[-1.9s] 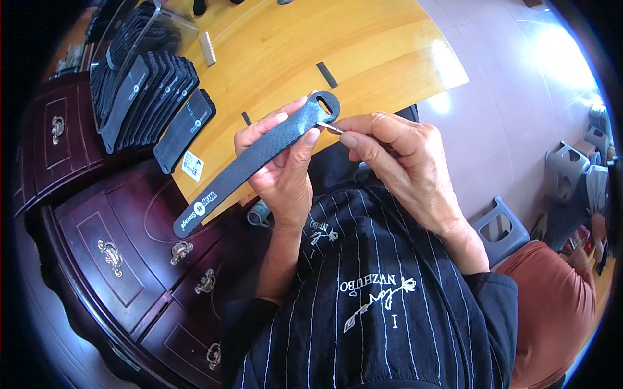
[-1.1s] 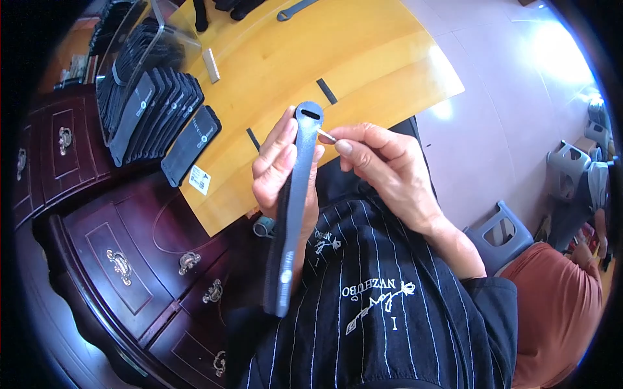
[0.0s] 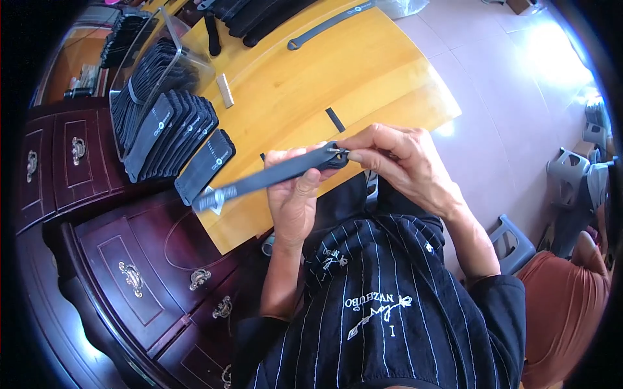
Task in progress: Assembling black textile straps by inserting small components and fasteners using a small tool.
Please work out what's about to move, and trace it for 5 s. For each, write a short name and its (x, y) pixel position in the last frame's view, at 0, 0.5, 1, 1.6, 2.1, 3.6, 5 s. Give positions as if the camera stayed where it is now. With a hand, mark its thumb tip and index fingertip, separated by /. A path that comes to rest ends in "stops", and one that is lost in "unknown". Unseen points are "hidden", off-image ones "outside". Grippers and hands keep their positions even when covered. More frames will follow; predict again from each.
stack of black logo straps: (273, 176) (289, 177) (277, 191) (277, 137) (317, 138) (273, 132) (261, 207)
small metal pick tool: (345, 152) (355, 159) (331, 161) (368, 148) (352, 129) (333, 41) (332, 186)
black logo strap with slotted head: hidden hidden hidden (316, 168) (323, 121) (345, 30) (341, 43)
left hand: (317, 172)/(295, 159) (363, 181)/(344, 164) (346, 187)/(332, 175) (322, 175)/(329, 173) (310, 167)/(339, 201) (269, 167)/(308, 177) (311, 188)/(280, 172)
right hand: (358, 159)/(354, 145) (374, 164)/(369, 155) (355, 166)/(341, 152) (374, 161)/(366, 134) (329, 149)/(322, 142) (327, 56)/(335, 40) (350, 197)/(344, 183)

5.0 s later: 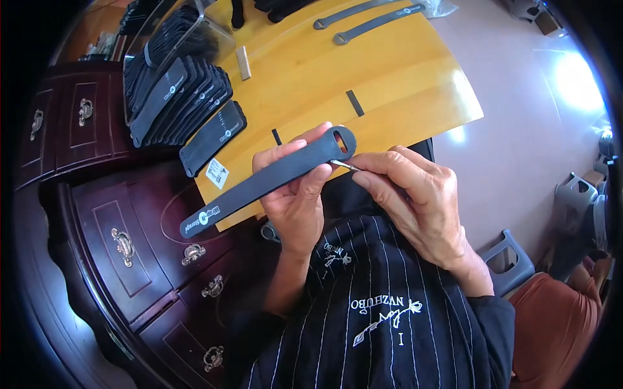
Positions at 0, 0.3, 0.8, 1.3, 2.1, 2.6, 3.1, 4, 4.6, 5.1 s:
stack of black logo straps: (268, 180) (266, 177) (272, 171) (277, 184) (309, 226) (270, 223) (262, 178) (262, 156) (321, 131) (339, 163)
small metal pick tool: (349, 166) (347, 165) (350, 161) (354, 162) (336, 156) (330, 144) (344, 156) (327, 144) hidden hidden
black logo strap with slotted head: hidden hidden hidden hidden hidden hidden hidden (327, 154) (351, 164) (533, 48)
left hand: (325, 166)/(294, 144) (320, 163)/(289, 142) (325, 162)/(295, 137) (331, 163)/(297, 145) (324, 158)/(298, 169) (323, 178)/(278, 169) (345, 164)/(317, 139) (336, 164)/(334, 152) (338, 193)/(362, 144) (339, 230)/(363, 215)
right hand: (366, 180)/(362, 164) (360, 179)/(358, 163) (368, 174)/(364, 161) (367, 171)/(364, 161) (346, 170)/(339, 163) (344, 153)/(344, 124) (363, 171)/(355, 153) (358, 154)/(342, 140) (364, 140)/(363, 143) (543, 50)/(540, 50)

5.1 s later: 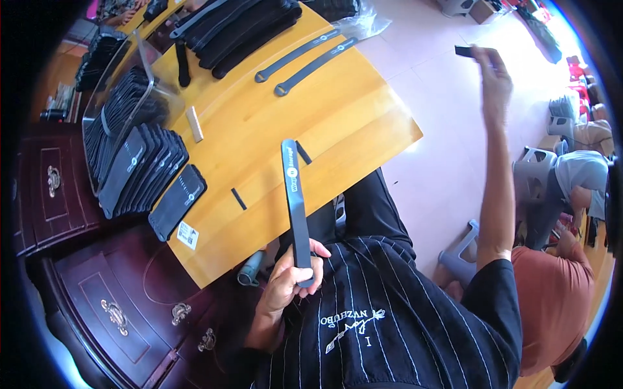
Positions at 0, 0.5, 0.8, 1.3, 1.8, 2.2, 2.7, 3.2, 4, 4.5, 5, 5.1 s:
stack of black logo straps: (296, 211) (259, 184) (237, 181) (224, 201) (216, 234) (227, 251) (236, 263) (269, 279) (281, 261) (252, 256) (255, 218) (260, 216)
small metal pick tool: hidden (334, 86) (305, 96) (297, 94) (288, 212) (288, 223) (292, 221) (287, 210) (295, 180) (305, 191) (336, 203) (339, 204)
black logo strap with slotted head: (465, 52) (371, 65) (350, 79) (330, 81) stops
left hand: (308, 270)/(326, 252) (259, 216)/(296, 210) (253, 214)/(281, 201) (261, 218)/(276, 204) (259, 214)/(242, 189) (271, 222)/(247, 202) (276, 222)/(246, 208) (274, 212)/(255, 210) (291, 197)/(284, 188) (298, 214)/(285, 198) (330, 212)/(315, 196) (337, 218)/(324, 202)
right hand: (475, 53)/(473, 52) (338, 88)/(348, 85) (306, 98)/(318, 94) (287, 109)/(308, 93) (302, 221)/(304, 210) (303, 232)/(304, 219) (308, 227)/(307, 220) (298, 216)/(289, 213) (305, 189)/(307, 178) (320, 191)/(315, 178) (349, 207)/(346, 198) (352, 206)/(350, 196)

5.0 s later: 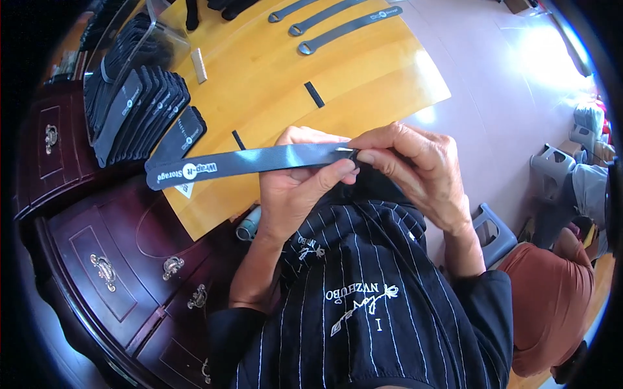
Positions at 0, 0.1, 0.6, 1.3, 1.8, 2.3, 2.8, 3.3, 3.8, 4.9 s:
stack of black logo straps: (253, 160) (259, 159) (303, 155) (315, 115) (276, 128) (252, 122) (245, 152) (245, 166) (229, 162) (237, 186)
small metal pick tool: (352, 150) (355, 152) (309, 107) (344, 112) (491, 41) (373, 54) (358, 54) (356, 54) (314, 177) (311, 165)
black logo strap with slotted head: hidden hidden (331, 154) (333, 126) (501, 41) (405, 43) (377, 50) stops
left hand: (343, 161)/(327, 140) (351, 170)/(337, 149) (354, 212)/(361, 205) (303, 148)/(332, 184) (270, 172)/(307, 189) (267, 165)/(298, 153) (286, 191)/(302, 168) (279, 186)/(286, 156) (268, 166)/(266, 134) (286, 165)/(259, 143)
right hand: (368, 157)/(364, 145) (371, 156)/(369, 144) (334, 114)/(327, 100) (321, 143)/(321, 132) (486, 43)/(490, 54) (378, 65)/(383, 57) (354, 73)/(366, 56) (358, 68)/(371, 62) (328, 190)/(328, 176) (329, 178)/(326, 164)

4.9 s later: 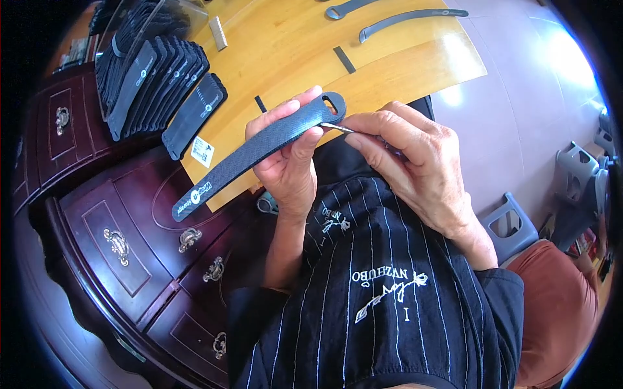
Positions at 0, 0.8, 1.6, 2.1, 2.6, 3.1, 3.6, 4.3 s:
stack of black logo straps: (258, 149) (273, 167) (313, 174) (335, 167) (288, 186) (241, 108) (266, 121) (283, 44)
small metal pick tool: (343, 128) (343, 119) (336, 94) (346, 85) (352, 95) (362, 107) (357, 117) hidden
left hand: (314, 127)/(285, 103) (326, 129)/(291, 108) (327, 109)/(314, 107) (347, 109)/(334, 98) (346, 126)/(327, 112) (366, 117)/(342, 84) (356, 141)/(354, 129) (345, 118)/(360, 133)
right hand: (362, 143)/(359, 127) (358, 133)/(356, 120) (353, 106)/(353, 97) (357, 101)/(352, 98) (368, 97)/(360, 77) (385, 127)/(380, 106) (380, 130)/(371, 111) (374, 104)/(363, 80)

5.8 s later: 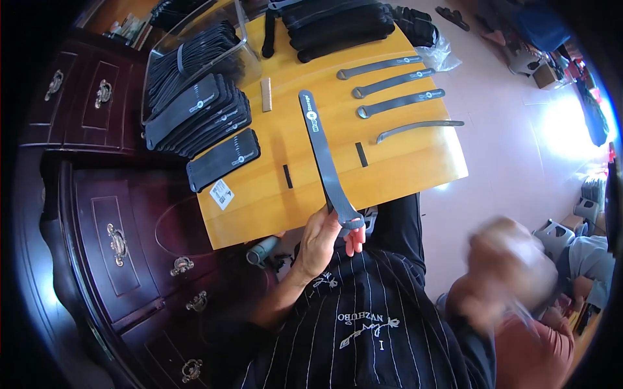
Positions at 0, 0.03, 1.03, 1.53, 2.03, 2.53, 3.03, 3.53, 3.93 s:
stack of black logo straps: (325, 162) (319, 164) (285, 118) (286, 112) (289, 105) stops
small metal pick tool: hidden hidden hidden hidden hidden (349, 216) (405, 162) (411, 191) (407, 165)
black logo strap with slotted head: hidden hidden (557, 197) (507, 222) (420, 212) (342, 210) (338, 236) (340, 205) (346, 180)
left hand: (337, 212)/(353, 225) (334, 212)/(351, 225) (287, 151)/(288, 158) (277, 129)/(275, 120) (279, 130)/(278, 115) (334, 206)/(341, 201) (326, 239)/(314, 233) (295, 206)/(287, 189) (285, 198)/(288, 190)
right hand: (431, 311)/(441, 290) (410, 275)/(411, 243) (577, 210)/(573, 205) (535, 213)/(527, 208) (427, 193)/(423, 186) (359, 223)/(353, 200) (394, 172)/(398, 162) (396, 207)/(402, 204) (390, 170)/(393, 162)

